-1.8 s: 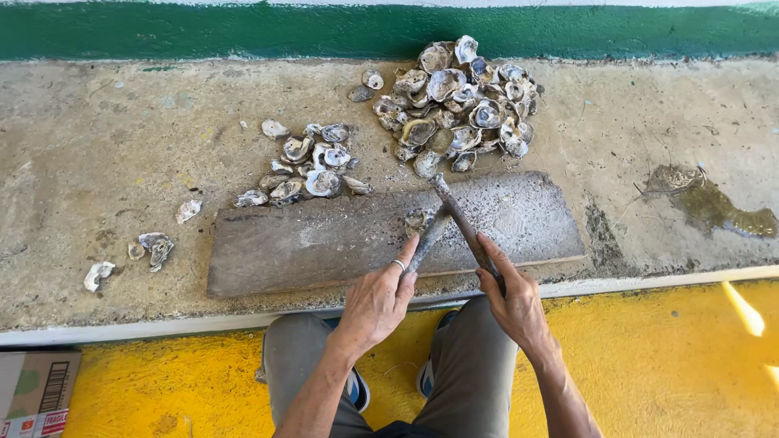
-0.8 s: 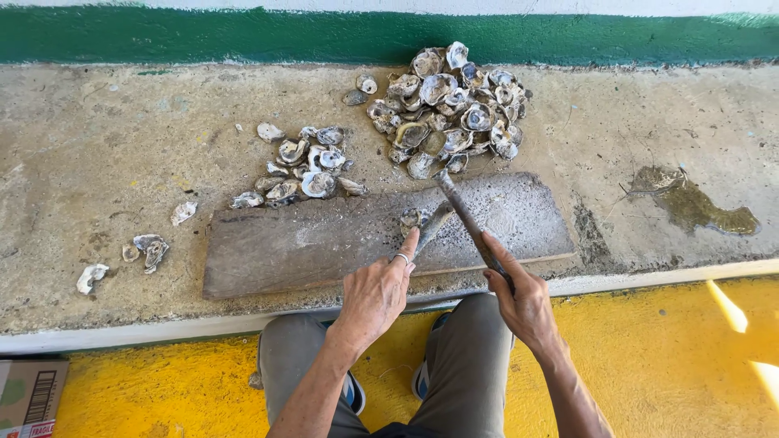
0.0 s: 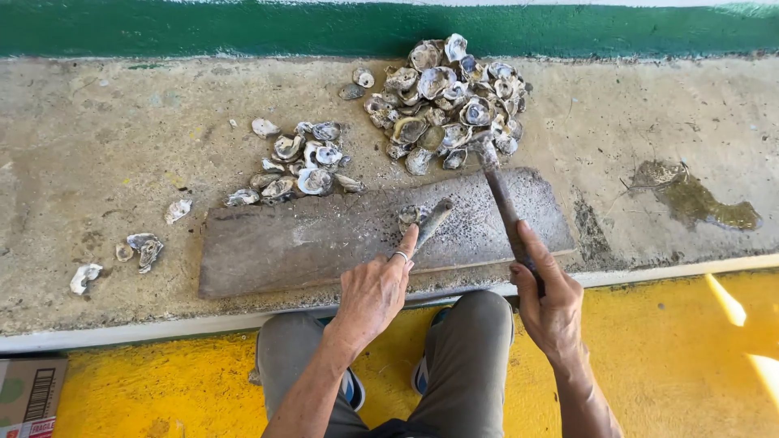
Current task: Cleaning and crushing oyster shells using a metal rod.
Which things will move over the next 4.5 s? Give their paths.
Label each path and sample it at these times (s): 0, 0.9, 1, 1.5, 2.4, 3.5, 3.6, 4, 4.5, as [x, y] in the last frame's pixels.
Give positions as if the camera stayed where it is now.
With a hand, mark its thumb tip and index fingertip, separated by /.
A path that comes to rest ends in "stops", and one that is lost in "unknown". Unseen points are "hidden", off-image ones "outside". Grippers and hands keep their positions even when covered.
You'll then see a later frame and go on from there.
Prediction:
metal striking rod: [509, 214] [506, 210] [480, 213] [472, 237] [582, 212] [539, 193] [622, 167] [469, 228] [484, 220]
right hand: [518, 264]/[527, 225] [515, 266]/[523, 227] [496, 266]/[498, 234] [476, 284]/[487, 248] [560, 282]/[599, 245] [548, 263]/[559, 221] [589, 266]/[617, 220] [489, 279]/[490, 243] [503, 267]/[507, 227]

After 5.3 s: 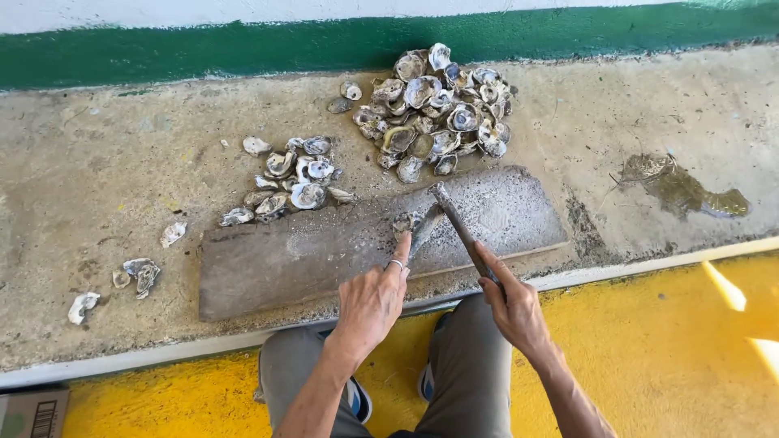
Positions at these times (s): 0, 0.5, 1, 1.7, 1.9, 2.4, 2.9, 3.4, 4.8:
metal striking rod: [465, 236] [468, 222] [467, 234] [468, 229] [472, 231] [472, 234] [471, 237] [470, 242] [495, 235]
gray punch tool with spike: [416, 240] [416, 238] [413, 242] [450, 278] [451, 277] [450, 278] [449, 280] [450, 285] [467, 280]
gray oyster shell: [405, 224] [405, 222] [403, 224] [415, 238] [422, 239] [421, 244] [421, 249] [421, 249] [377, 222]
left hand: [406, 274]/[402, 235] [402, 274]/[399, 235] [403, 279]/[399, 235] [422, 259]/[396, 207] [434, 265]/[413, 213] [429, 266]/[415, 220] [429, 275]/[410, 226] [432, 274]/[411, 234] [400, 243]/[373, 208]
right hand: [485, 280]/[484, 243] [485, 269]/[480, 235] [480, 276]/[480, 242] [447, 273]/[458, 252] [450, 273]/[458, 256] [448, 277]/[459, 258] [445, 282]/[459, 260] [444, 285]/[457, 260] [464, 278]/[475, 258]

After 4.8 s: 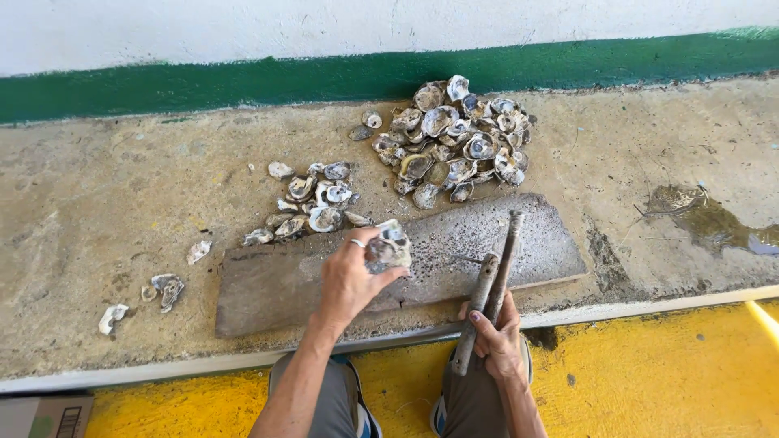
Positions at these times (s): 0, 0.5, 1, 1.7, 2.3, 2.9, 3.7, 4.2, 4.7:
metal striking rod: [505, 268] [493, 265] [493, 263] [488, 263] [486, 265] [449, 278] [434, 274] [423, 257] [423, 253]
gray punch tool with spike: [475, 314] [467, 311] [465, 309] [460, 310] [460, 308] [448, 324] [437, 319] [438, 313] [443, 311]
gray oyster shell: [388, 248] [421, 169] [418, 134] stops
small white and tan oyster shell: [357, 219] hidden hidden [350, 211] [380, 257] [385, 278] [391, 278] [383, 261] [395, 252]
left hand: [406, 273]/[380, 238] [432, 176]/[416, 155] [363, 202]/[349, 177] [345, 201]/[352, 185] [378, 254]/[375, 245] [386, 269]/[381, 269] [398, 266]/[397, 264] [392, 265]/[383, 246] [403, 262]/[401, 239]
right hand: [472, 312]/[484, 291] [463, 309]/[475, 291] [461, 308]/[473, 294] [458, 306]/[471, 294] [457, 305]/[470, 291] [445, 330]/[455, 299] [431, 321]/[445, 289] [429, 309]/[444, 278] [435, 299]/[445, 266]

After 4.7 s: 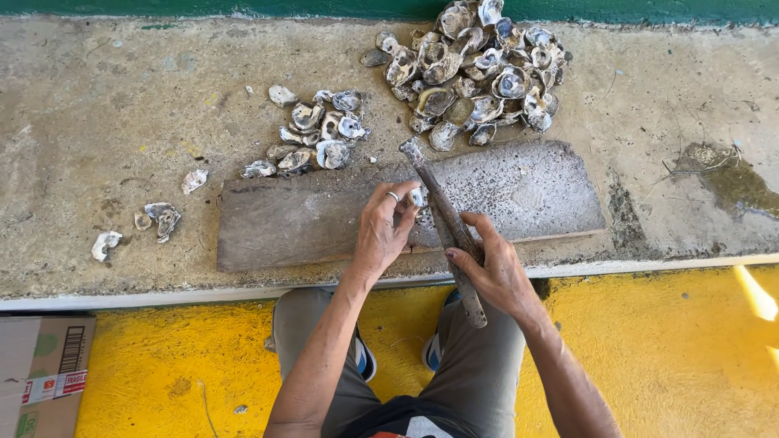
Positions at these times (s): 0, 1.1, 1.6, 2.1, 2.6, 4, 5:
metal striking rod: [442, 201] [434, 202] [444, 208] [447, 211] [497, 177] [478, 180] [485, 183]
gray punch tool with spike: [458, 263] [450, 264] [407, 249] [400, 240] [402, 234] stops
small white and tan oyster shell: [416, 197] [427, 209] stops
left hand: [416, 209]/[417, 184] [461, 293]/[435, 248] [407, 286]/[393, 243] [391, 267]/[385, 229] stops
right hand: [450, 251]/[463, 216] [444, 251]/[453, 217] [462, 261]/[466, 223] [467, 258]/[470, 213] [508, 248]/[520, 202] [500, 247]/[500, 206] [502, 253]/[505, 212]

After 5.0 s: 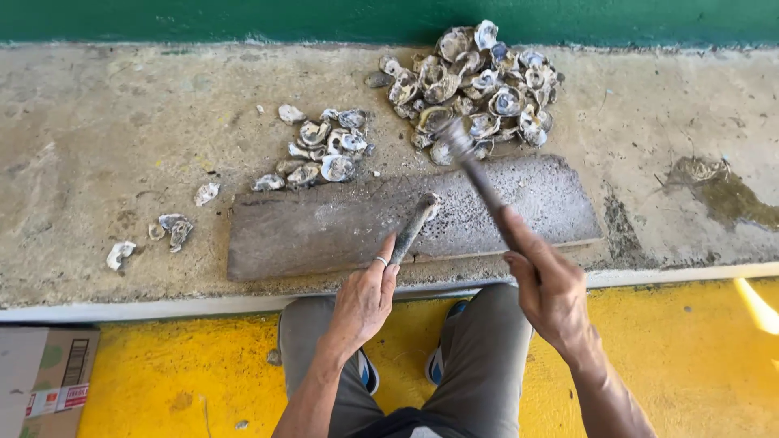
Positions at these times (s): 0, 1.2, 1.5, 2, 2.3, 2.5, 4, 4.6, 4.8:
metal striking rod: [484, 189] [447, 218] [508, 177] [452, 207] [503, 183] [446, 221] [446, 216] [461, 221] [460, 226]
gray punch tool with spike: [405, 240] [403, 243] [404, 239] [405, 242] [403, 240] [403, 242] [439, 277] [446, 287] [450, 291]
left hand: [393, 268]/[386, 233] [392, 267]/[384, 234] [393, 269]/[385, 232] [393, 267]/[385, 232] [392, 270]/[384, 235] [392, 272]/[385, 237] [387, 243]/[386, 221] [431, 229]/[432, 200] [428, 229]/[430, 203]
right hand: [502, 255]/[504, 215] [477, 260]/[468, 224] [522, 244]/[535, 204] [485, 252]/[485, 219] [515, 252]/[516, 215] [485, 257]/[481, 226] [432, 267]/[440, 232] [442, 286]/[449, 247] [443, 291]/[450, 250]

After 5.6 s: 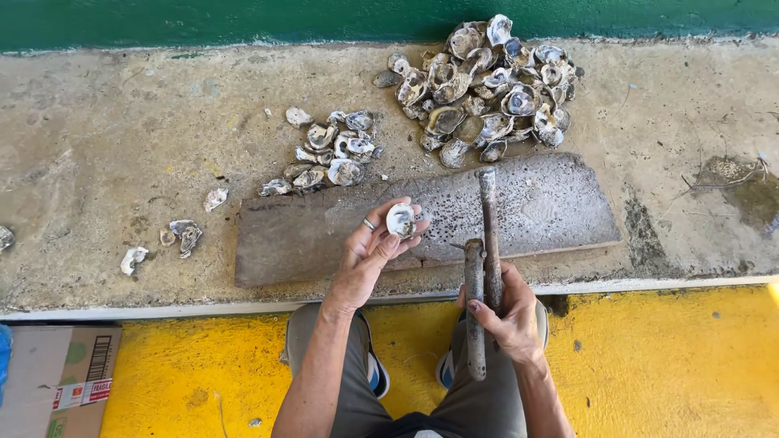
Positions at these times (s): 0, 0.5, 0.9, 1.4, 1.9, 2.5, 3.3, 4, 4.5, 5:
metal striking rod: [492, 240] [517, 237] [520, 231] [517, 228] [517, 227] [517, 233] [506, 241] [472, 251] [479, 256] [488, 239]
gray punch tool with spike: [475, 309] [500, 302] [497, 295] [496, 292] [494, 294] [493, 297] [474, 301] [387, 263] [406, 245] [421, 235]
small white and tan oyster shell: [400, 220] [399, 208] [414, 179] [462, 131] [487, 53] stops
oval white oyster shell with dark spot: [320, 136] [320, 136] [320, 136] [320, 136] [320, 136] [315, 137] [426, 223] stops
left hand: [399, 237]/[406, 204] [399, 227]/[399, 196] [410, 192]/[422, 158] [456, 131]/[461, 119] [340, 86]/[344, 88] [321, 131]/[325, 131] [425, 275]/[421, 252] [383, 295]/[381, 259] [398, 266]/[395, 239] [410, 259]/[406, 224]
right hand: [471, 303]/[480, 266] [499, 287]/[501, 270] [496, 280]/[503, 262] [493, 278]/[501, 261] [492, 279]/[501, 261] [491, 282]/[501, 263] [468, 295]/[487, 271] [481, 292]/[466, 274] [485, 298]/[474, 279] [498, 288]/[502, 254]

